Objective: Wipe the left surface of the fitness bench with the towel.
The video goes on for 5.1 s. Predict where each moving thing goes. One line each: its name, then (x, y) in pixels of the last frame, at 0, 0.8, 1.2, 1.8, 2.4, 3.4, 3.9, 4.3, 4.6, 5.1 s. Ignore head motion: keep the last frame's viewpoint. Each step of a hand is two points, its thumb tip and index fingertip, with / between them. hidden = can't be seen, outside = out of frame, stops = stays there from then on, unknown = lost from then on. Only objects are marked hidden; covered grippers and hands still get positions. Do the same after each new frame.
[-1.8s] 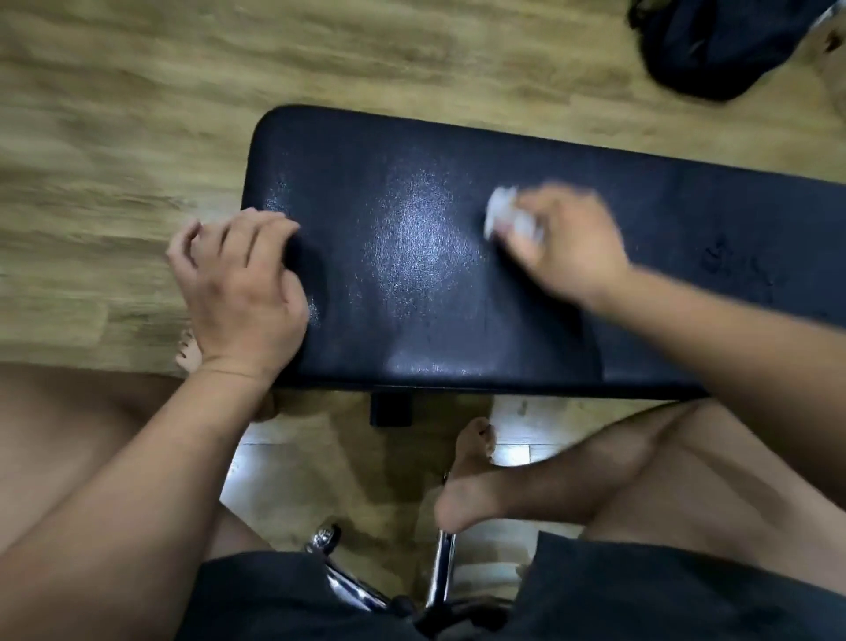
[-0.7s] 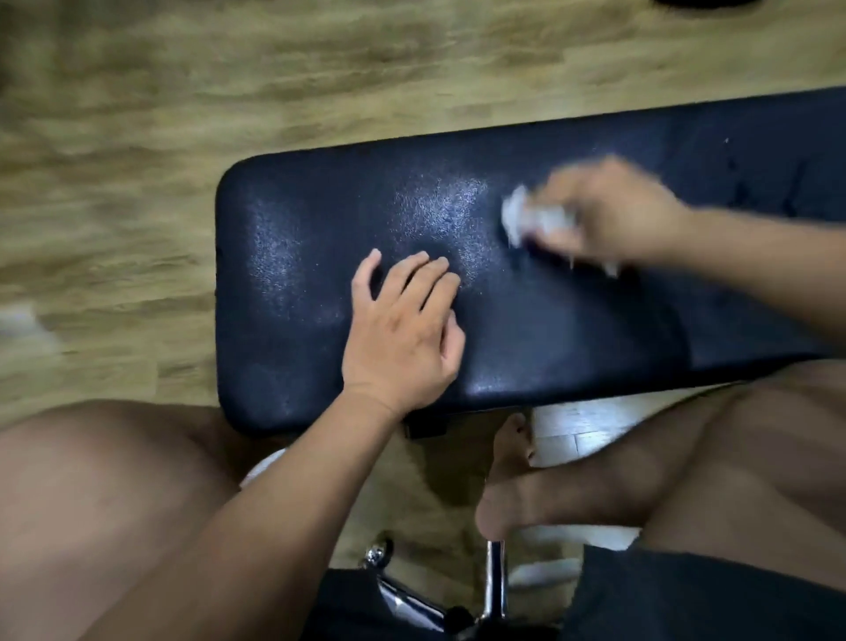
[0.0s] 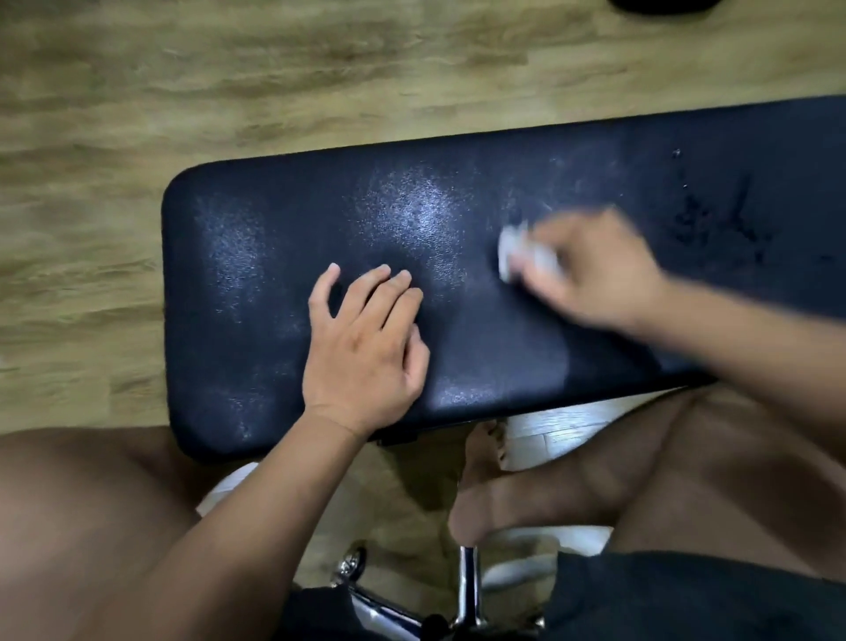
small white towel: (524, 254) (518, 126) (549, 427) (564, 366) (557, 253) (632, 117) (616, 203) (617, 214) (680, 116) (673, 239)
left hand: (407, 320)/(407, 290) (408, 323)/(411, 294) (408, 320)/(411, 294) (406, 316)/(408, 295) (475, 290)/(483, 245) (542, 281)/(535, 263) (545, 285)/(537, 268) (543, 285)/(538, 269) (545, 285)/(540, 272) (601, 280)/(606, 253)
right hand: (516, 247)/(515, 262) (509, 132)/(519, 130) (560, 415)/(563, 404) (580, 353)/(560, 343) (563, 261)/(540, 249) (634, 121)/(617, 131) (631, 257)/(609, 253) (635, 269)/(619, 266) (676, 130)/(666, 127) (695, 287)/(665, 279)

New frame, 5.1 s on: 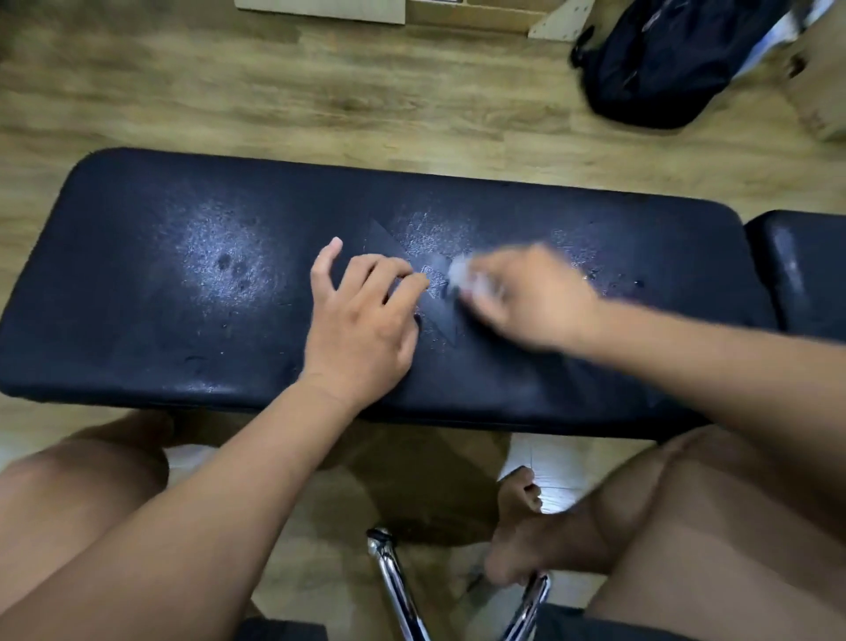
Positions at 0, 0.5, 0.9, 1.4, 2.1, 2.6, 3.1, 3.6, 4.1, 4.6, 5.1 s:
small white towel: (469, 278) (502, 340) (465, 339) (530, 440) (625, 180) (649, 193) (619, 279) (624, 353) (622, 411) (703, 377) (716, 268)
left hand: (403, 303)/(414, 280) (433, 343)/(439, 317) (436, 350)/(436, 311) (444, 349)/(440, 320) (439, 351)/(439, 320) (441, 350)/(439, 320) (441, 348)/(435, 316) stops
right hand: (475, 323)/(470, 316) (508, 350)/(495, 343) (472, 348)/(463, 340) (560, 444)/(530, 428) (624, 181)/(620, 184) (629, 223)/(609, 230) (625, 293)/(606, 283) (645, 370)/(626, 353) (636, 412)/(614, 394) (724, 365)/(724, 354) (732, 283)/(726, 267)

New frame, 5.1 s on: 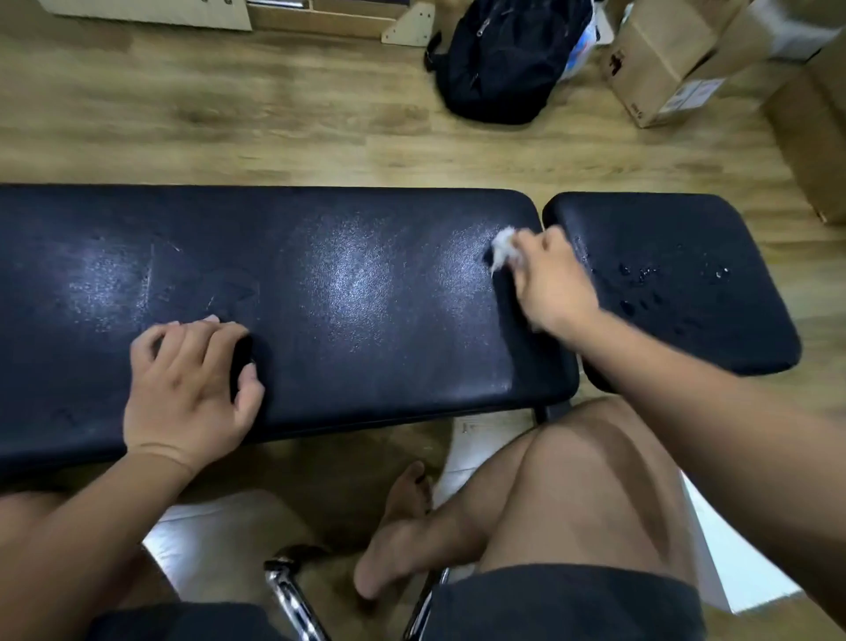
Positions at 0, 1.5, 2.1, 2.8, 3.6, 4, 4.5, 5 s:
small white towel: (505, 250) (568, 272) (593, 394) (631, 350) (437, 415) (399, 392) (413, 397) outside
left hand: (245, 362)/(232, 335) (242, 362)/(229, 333) (244, 366)/(227, 335) (239, 369)/(230, 348) (197, 416)/(197, 368) (194, 406)/(203, 368) (112, 452)/(124, 394) outside
right hand: (518, 262)/(514, 248) (550, 241)/(561, 258) (607, 374)/(611, 388) (632, 324)/(623, 333) (455, 421)/(456, 407) (370, 408)/(391, 385) (366, 419)/(368, 412) (8, 485)/outside

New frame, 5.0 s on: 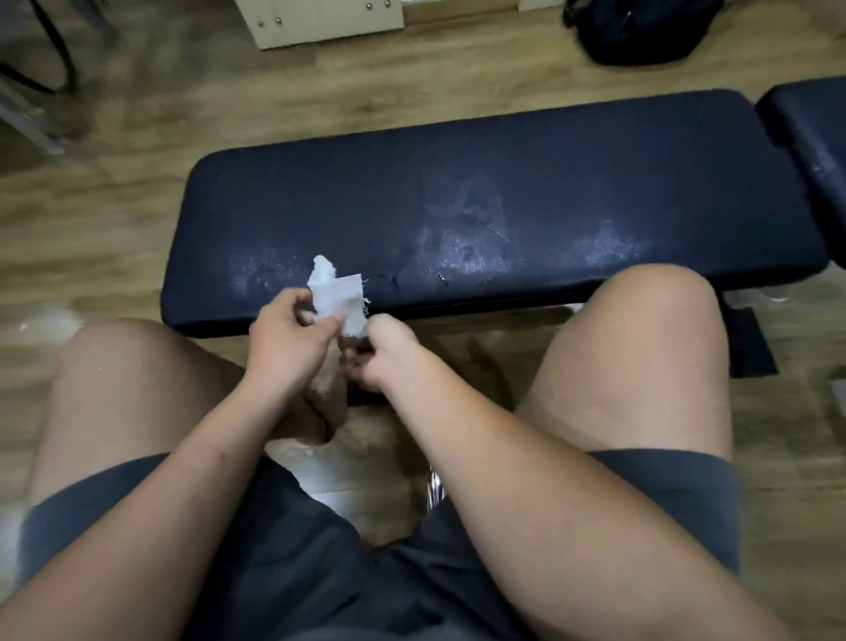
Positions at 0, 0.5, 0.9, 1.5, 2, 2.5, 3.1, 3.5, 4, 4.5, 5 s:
small white towel: (337, 297) (565, 277) (410, 324) (380, 323) (353, 354) (373, 367) (523, 247) (467, 237) (307, 260) (529, 224) (72, 347)
left hand: (339, 312)/(326, 306) (393, 335)/(396, 337) (350, 284)/(374, 301) (352, 325)/(345, 292) (317, 328)/(285, 293) (360, 375)/(356, 359) (502, 279)/(492, 284) (302, 318)/(282, 280) (258, 351)/(232, 285) (321, 374)/(312, 302) (164, 398)/(142, 377)
right hand: (353, 328)/(339, 314) (555, 312)/(558, 291) (437, 292)/(440, 292) (415, 340)/(398, 315) (391, 339)/(395, 309) (401, 362)/(392, 361) (545, 227)/(549, 178) (427, 286)/(447, 241) (327, 308)/(308, 264) (497, 274)/(510, 252) (103, 347)/(81, 314)

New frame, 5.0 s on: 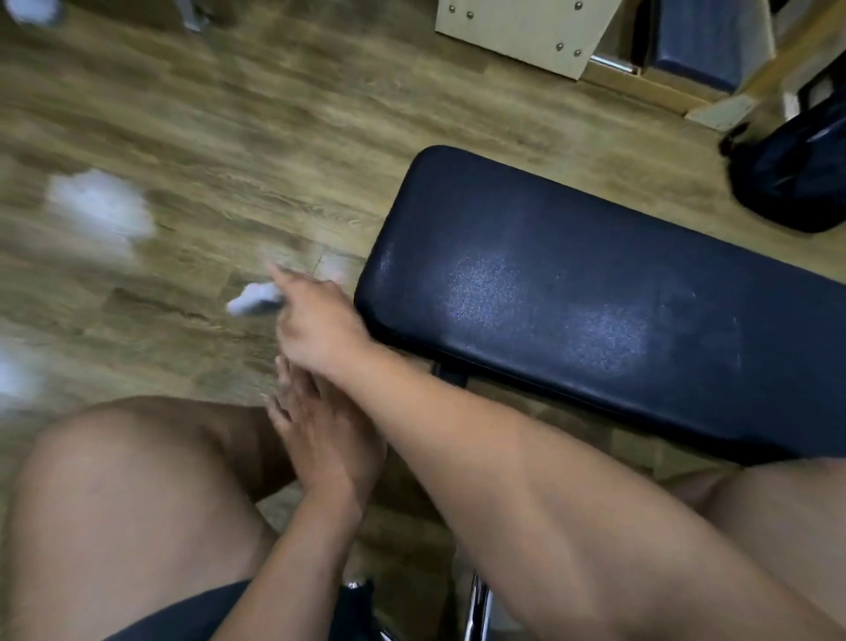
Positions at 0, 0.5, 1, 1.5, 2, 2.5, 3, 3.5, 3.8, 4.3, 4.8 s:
small white towel: (256, 299) (829, 307) (475, 224) (820, 321) (427, 142) (361, 386) (577, 491) (634, 489) (586, 431) (405, 341) (450, 356)
left hand: (336, 400)/(303, 357) (471, 428)/(479, 338) (496, 399)/(468, 341) (528, 357)/(483, 313) (524, 355)/(485, 312) (369, 271)/(389, 284) (573, 493)/(570, 488) (617, 472)/(614, 466) (565, 429)/(566, 431) (377, 330)/(381, 333) (420, 344)/(421, 340)
right hand: (291, 315)/(273, 264) (820, 373)/(814, 335) (457, 277)/(450, 248) (795, 359)/(785, 323) (442, 180)/(424, 164) (430, 377)/(391, 359) (599, 488)/(583, 445) (658, 476)/(637, 470) (616, 432)/(604, 429) (433, 363)/(418, 355) (460, 380)/(442, 375)

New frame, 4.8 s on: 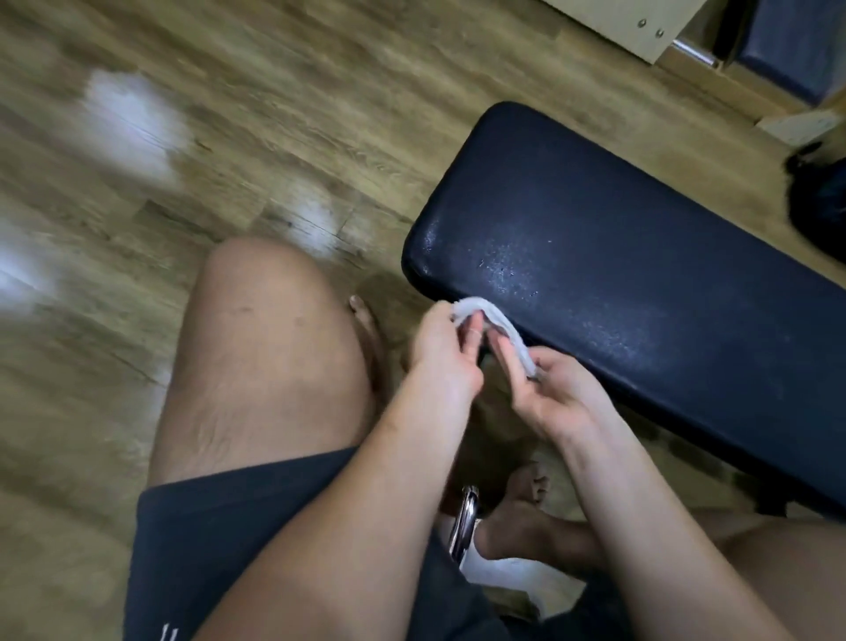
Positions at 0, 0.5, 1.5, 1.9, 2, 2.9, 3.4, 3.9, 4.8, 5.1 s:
small white towel: (494, 321) (476, 298) outside outside outside (465, 295) (441, 332) (431, 254) (419, 248) (480, 155)
left hand: (464, 304)/(468, 300) (454, 285)/(461, 282) outside outside outside (430, 264)/(437, 258) (396, 302)/(401, 302) (410, 255)/(417, 258) (401, 278)/(400, 267) (455, 161)/(447, 165)
right hand: (501, 347)/(484, 338) (501, 340)/(481, 331) outside outside outside (463, 323)/(459, 307) (468, 320)/(469, 321) (424, 221)/(444, 238) (418, 223)/(454, 219) (487, 132)/(511, 135)

